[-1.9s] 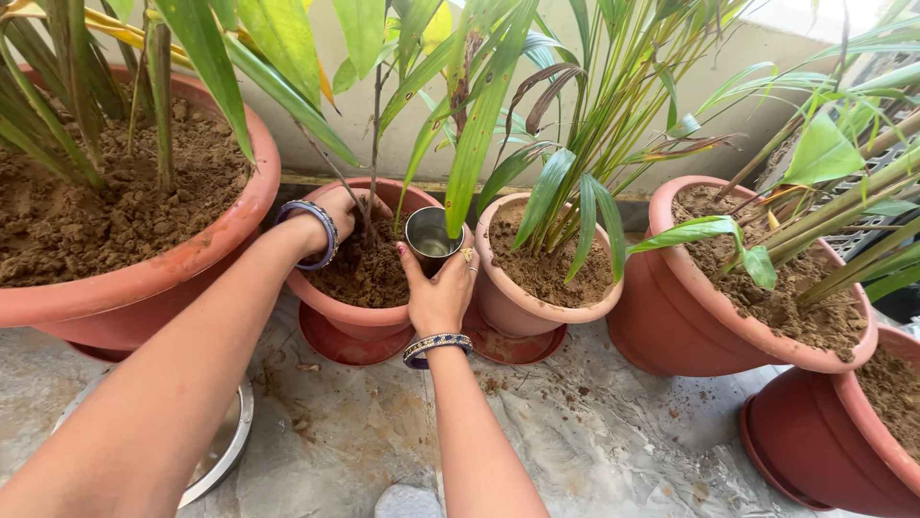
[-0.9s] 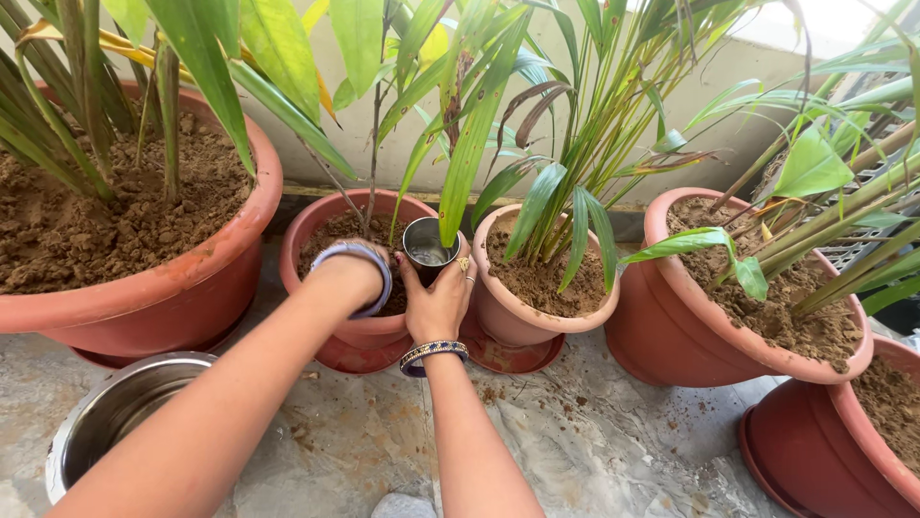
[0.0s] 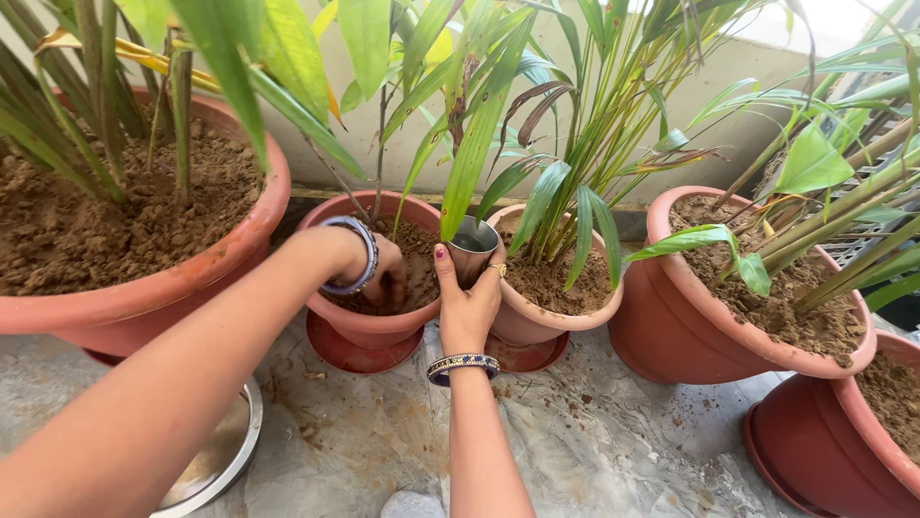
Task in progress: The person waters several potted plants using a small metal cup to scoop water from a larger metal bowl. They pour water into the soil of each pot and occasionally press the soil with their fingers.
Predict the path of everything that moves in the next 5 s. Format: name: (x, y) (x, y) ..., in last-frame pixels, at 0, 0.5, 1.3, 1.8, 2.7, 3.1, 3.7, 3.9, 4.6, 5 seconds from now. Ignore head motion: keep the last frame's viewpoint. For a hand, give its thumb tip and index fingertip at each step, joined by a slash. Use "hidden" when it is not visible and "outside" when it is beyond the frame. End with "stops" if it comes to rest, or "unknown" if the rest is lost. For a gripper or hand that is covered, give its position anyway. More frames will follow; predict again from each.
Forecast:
small steel cup: (469, 249) (443, 255) (448, 276) (498, 327) (456, 382) (458, 388) hidden hidden hidden hidden
left hand: (365, 299)/(394, 298) (357, 276)/(359, 262) (401, 281)/(408, 261) (391, 281)/(412, 266) (382, 280)/(402, 272) (399, 261)/(423, 241) (371, 301)/(413, 287) (359, 287)/(383, 285) (375, 265)/(366, 251) (365, 295)/(366, 273)
right hand: (440, 250)/(487, 233) (415, 265)/(468, 237) (413, 283)/(460, 237) (461, 339)/(501, 294) (441, 411)/(456, 356) (463, 272)/(463, 238) (431, 295)/(426, 246) stops

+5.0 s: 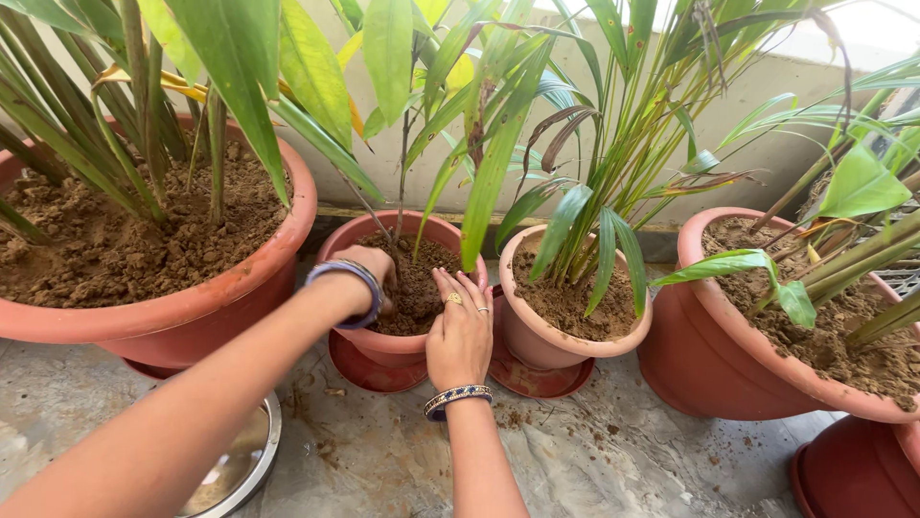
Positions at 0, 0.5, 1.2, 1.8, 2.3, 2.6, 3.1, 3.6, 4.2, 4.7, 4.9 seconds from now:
left hand: (381, 312)/(384, 289) (395, 335)/(369, 295) (375, 273)/(390, 222) (369, 274)/(369, 267) (386, 313)/(369, 259) (382, 295)/(376, 284) (365, 273)/(377, 242) (371, 286)/(399, 267) (384, 284)/(386, 276) (424, 293)/(431, 277) (423, 327)/(436, 307)

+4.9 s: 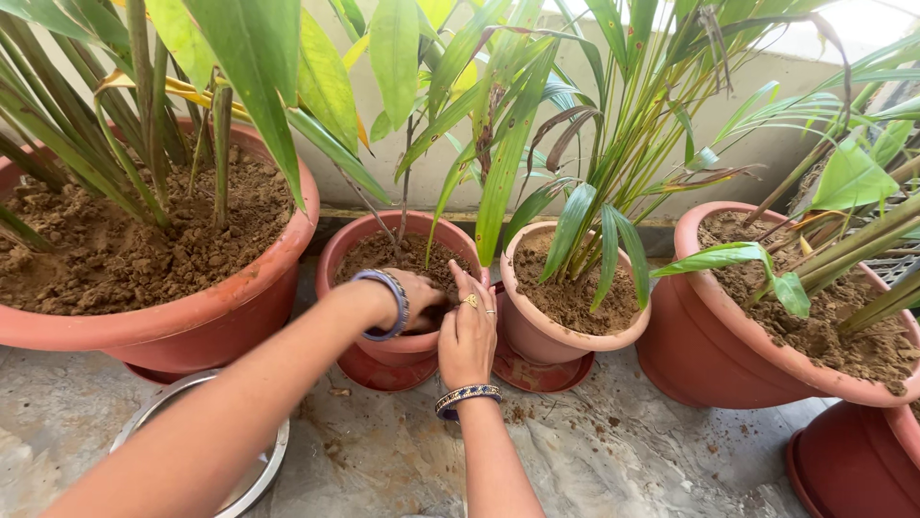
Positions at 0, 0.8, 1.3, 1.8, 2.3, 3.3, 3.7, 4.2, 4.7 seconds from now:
left hand: (428, 327)/(440, 307) (363, 272)/(412, 279) (382, 326)/(381, 267) (362, 263)/(365, 258) (384, 295)/(381, 276) (419, 315)/(430, 301) (408, 298)/(421, 301) (423, 322)/(433, 301) (408, 275)/(426, 274)

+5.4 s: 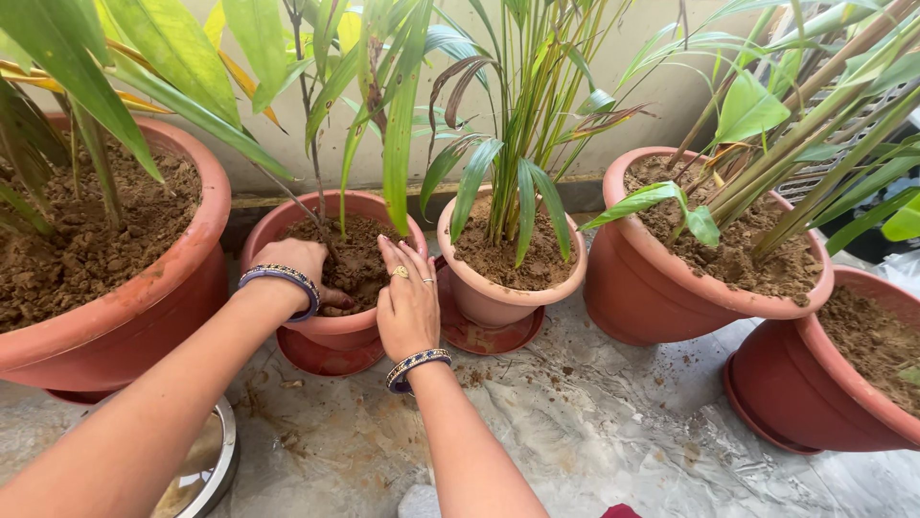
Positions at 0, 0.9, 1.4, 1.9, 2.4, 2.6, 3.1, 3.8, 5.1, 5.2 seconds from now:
left hand: (345, 310)/(314, 270) (328, 283)/(345, 249) (310, 283)/(322, 267) (328, 302)/(332, 269) (344, 254)/(367, 234) (371, 261)/(376, 226) (351, 285)/(372, 280) (341, 310)/(369, 293) (297, 263)/(301, 257) (291, 259)/(296, 252)

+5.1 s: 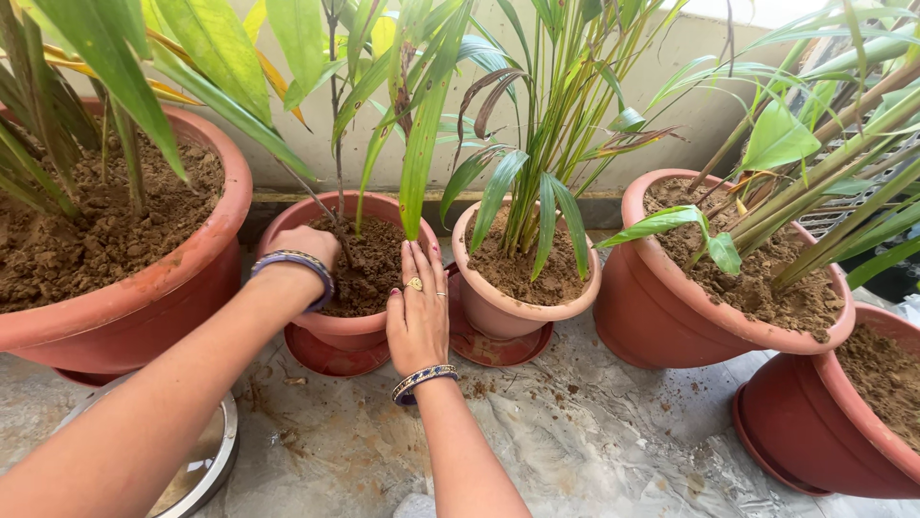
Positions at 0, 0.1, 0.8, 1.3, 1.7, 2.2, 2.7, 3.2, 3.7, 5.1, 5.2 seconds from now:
left hand: (313, 262)/(317, 256) (307, 257)/(313, 251) (361, 311)/(338, 297) (375, 264)/(390, 244) (401, 288)/(409, 260) (348, 289)/(367, 271) (380, 305)/(398, 277) (307, 288)/(327, 276) (328, 284)/(341, 260) (347, 281)/(362, 271) (346, 266)/(376, 264)

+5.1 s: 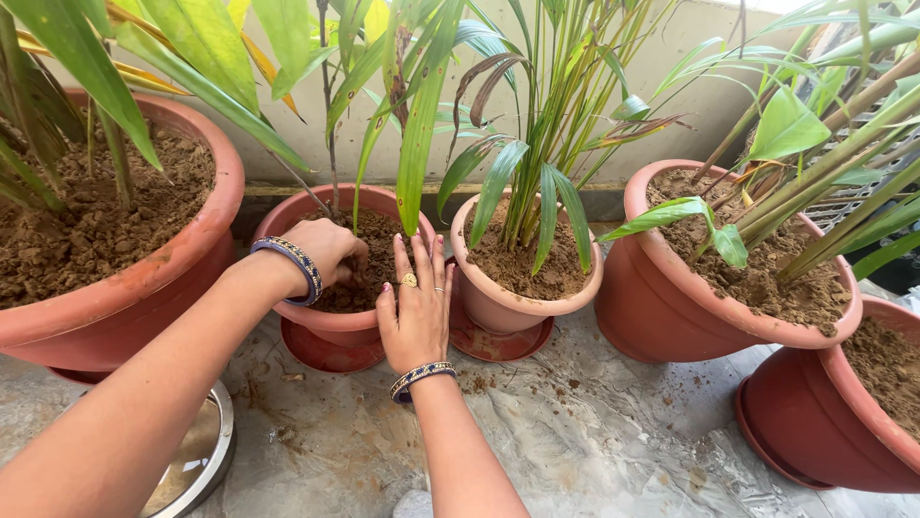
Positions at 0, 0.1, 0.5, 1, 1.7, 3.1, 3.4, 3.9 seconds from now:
left hand: (343, 277)/(357, 266) (341, 261)/(372, 259) (337, 309)/(368, 296) (333, 290)/(334, 245) (317, 259)/(329, 259) (347, 311)/(351, 287) (372, 260)/(391, 251) (378, 269)/(374, 260)

